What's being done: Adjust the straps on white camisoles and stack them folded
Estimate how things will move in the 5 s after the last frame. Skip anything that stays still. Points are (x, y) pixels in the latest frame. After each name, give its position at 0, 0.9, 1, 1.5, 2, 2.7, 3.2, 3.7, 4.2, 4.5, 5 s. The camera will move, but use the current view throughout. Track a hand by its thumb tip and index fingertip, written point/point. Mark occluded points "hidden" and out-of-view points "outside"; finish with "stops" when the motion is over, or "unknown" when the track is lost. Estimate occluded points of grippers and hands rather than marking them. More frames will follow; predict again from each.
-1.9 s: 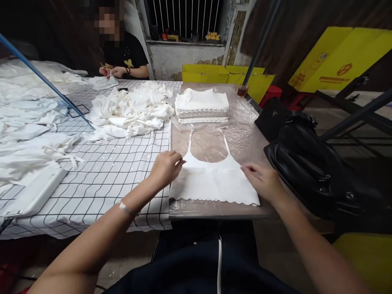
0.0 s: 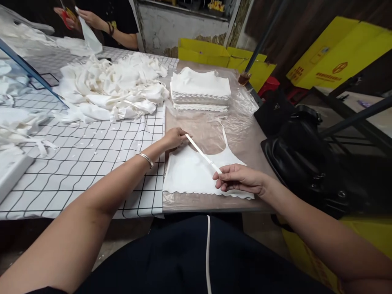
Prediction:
white camisole: (202, 173) (210, 178) (209, 177) (205, 179) (203, 179) (206, 177) (204, 173) (209, 172) (202, 169) stops
left hand: (193, 136)/(191, 139) (194, 164)/(192, 163) (195, 165)/(193, 164) (198, 164)/(194, 166) (197, 162)/(192, 167) (188, 170)/(182, 167) (190, 193)/(199, 176) (197, 208)/(203, 183) (229, 210)/(238, 191) (226, 210)/(238, 191) (230, 153)/(243, 160)
right hand: (217, 178)/(214, 178) (204, 141)/(210, 142) (202, 144)/(207, 146) (192, 155)/(198, 157) (194, 158)/(198, 159) (189, 131)/(191, 125) (171, 128)/(172, 123) (203, 108)/(204, 109) (218, 124)/(221, 123) (231, 106)/(234, 104) (244, 167)/(241, 163)

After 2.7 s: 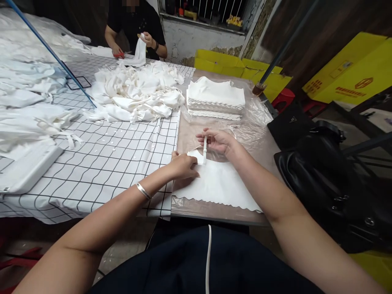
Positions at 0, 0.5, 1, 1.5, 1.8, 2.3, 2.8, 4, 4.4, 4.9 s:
white camisole: (216, 184) (214, 180) (219, 179) (211, 175) (211, 177) (213, 175) (216, 181) (219, 186) (217, 188) (216, 188)
left hand: (198, 175)/(192, 171) (199, 199)/(209, 182) (206, 215)/(213, 189) (238, 221)/(248, 203) (235, 221)/(248, 202) (243, 162)/(257, 171) (248, 158)/(257, 159) (231, 173)/(227, 171) (233, 173)/(229, 174) (231, 172)/(228, 174)
right hand: (202, 137)/(205, 131) (186, 132)/(186, 128) (217, 116)/(218, 116) (230, 132)/(234, 131) (246, 116)/(248, 113) (258, 178)/(256, 174) (248, 190)/(242, 184) (239, 165)/(241, 166) (237, 170)/(239, 171) (235, 170)/(237, 171)

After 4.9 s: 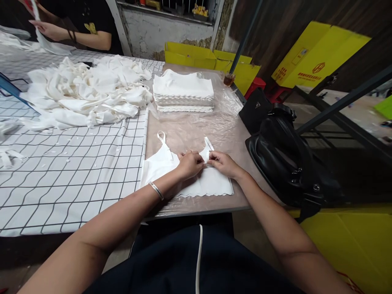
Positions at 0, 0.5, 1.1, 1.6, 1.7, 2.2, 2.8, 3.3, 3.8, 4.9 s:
white camisole: (191, 183) (192, 183) (187, 175) (188, 175) (189, 175) (193, 176) (193, 165) (186, 32) (186, 83) (184, 85)
left hand: (205, 165)/(202, 167) (206, 164)/(203, 166) (150, 182)/(137, 185) (150, 181)/(139, 187) (150, 181)/(139, 187) (153, 174)/(145, 178) (132, 162)/(132, 158) (143, 23)/(142, 11) (160, 88)/(158, 83) (99, 65)/(105, 70)
right hand: (207, 161)/(210, 163) (200, 156)/(204, 156) (220, 156)/(225, 154) (200, 131)/(203, 128) (203, 130)/(207, 127) (226, 173)/(233, 177) (241, 147)/(248, 153) (220, 43)/(229, 40) (209, 91)/(216, 87) (231, 158)/(239, 153)

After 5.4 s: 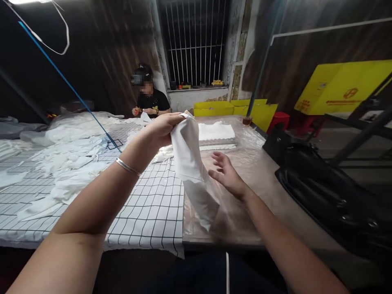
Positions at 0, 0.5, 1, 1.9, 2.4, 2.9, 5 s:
white camisole: (193, 167) (210, 198) (212, 192) (219, 181) (223, 173) (222, 192) (225, 134)
left hand: (187, 120)/(186, 122) (200, 172)/(195, 169) (191, 172)/(194, 163) (221, 172)/(219, 169) (194, 164)/(194, 159) (202, 204)/(199, 199) (186, 134)/(184, 135)
right hand: (209, 174)/(213, 159) (227, 184)/(231, 181) (221, 190)/(224, 188) (230, 181)/(232, 170) (256, 161)/(255, 157) (242, 202)/(246, 191) unknown

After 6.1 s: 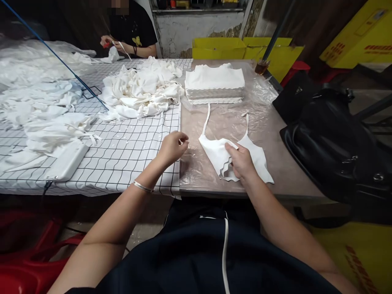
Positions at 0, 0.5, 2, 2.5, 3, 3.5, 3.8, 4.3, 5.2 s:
white camisole: (233, 159) (235, 160) (227, 158) (227, 158) (219, 169) (218, 166) (216, 164) (223, 155) (220, 165)
left hand: (190, 145)/(191, 143) (172, 140)/(172, 142) (214, 166)/(216, 166) (205, 128)/(204, 134) (210, 109)/(206, 107) unknown
right hand: (221, 143)/(218, 145) (204, 158)/(202, 155) (213, 166)/(221, 172) (206, 163)/(213, 168) (220, 160)/(220, 163) (227, 153)/(227, 156) (235, 145)/(235, 149) (228, 114)/(221, 123) (207, 143)/(210, 144)

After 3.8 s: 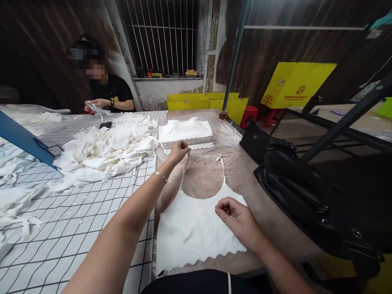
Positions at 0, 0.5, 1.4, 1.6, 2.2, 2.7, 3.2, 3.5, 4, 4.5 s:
white camisole: (201, 225) (202, 235) (205, 231) (206, 231) (205, 232) (203, 233) (202, 226) (204, 225) (206, 227) (209, 226)
left hand: (188, 151)/(188, 147) (191, 183)/(191, 174) (185, 220)/(181, 219) (185, 218)/(183, 219) (183, 215)/(182, 219) (181, 220)/(180, 215) (197, 283)/(200, 241) (191, 266)/(188, 228) (217, 162)/(214, 161) (220, 157)/(223, 154)
right hand: (214, 210)/(216, 212) (198, 181)/(195, 186) (185, 207)/(189, 205) (186, 211)/(188, 211) (186, 213)/(190, 213) (178, 209)/(183, 200) (170, 172)/(170, 171) (183, 170)/(186, 168) (224, 234)/(220, 231) (224, 236)/(222, 233)

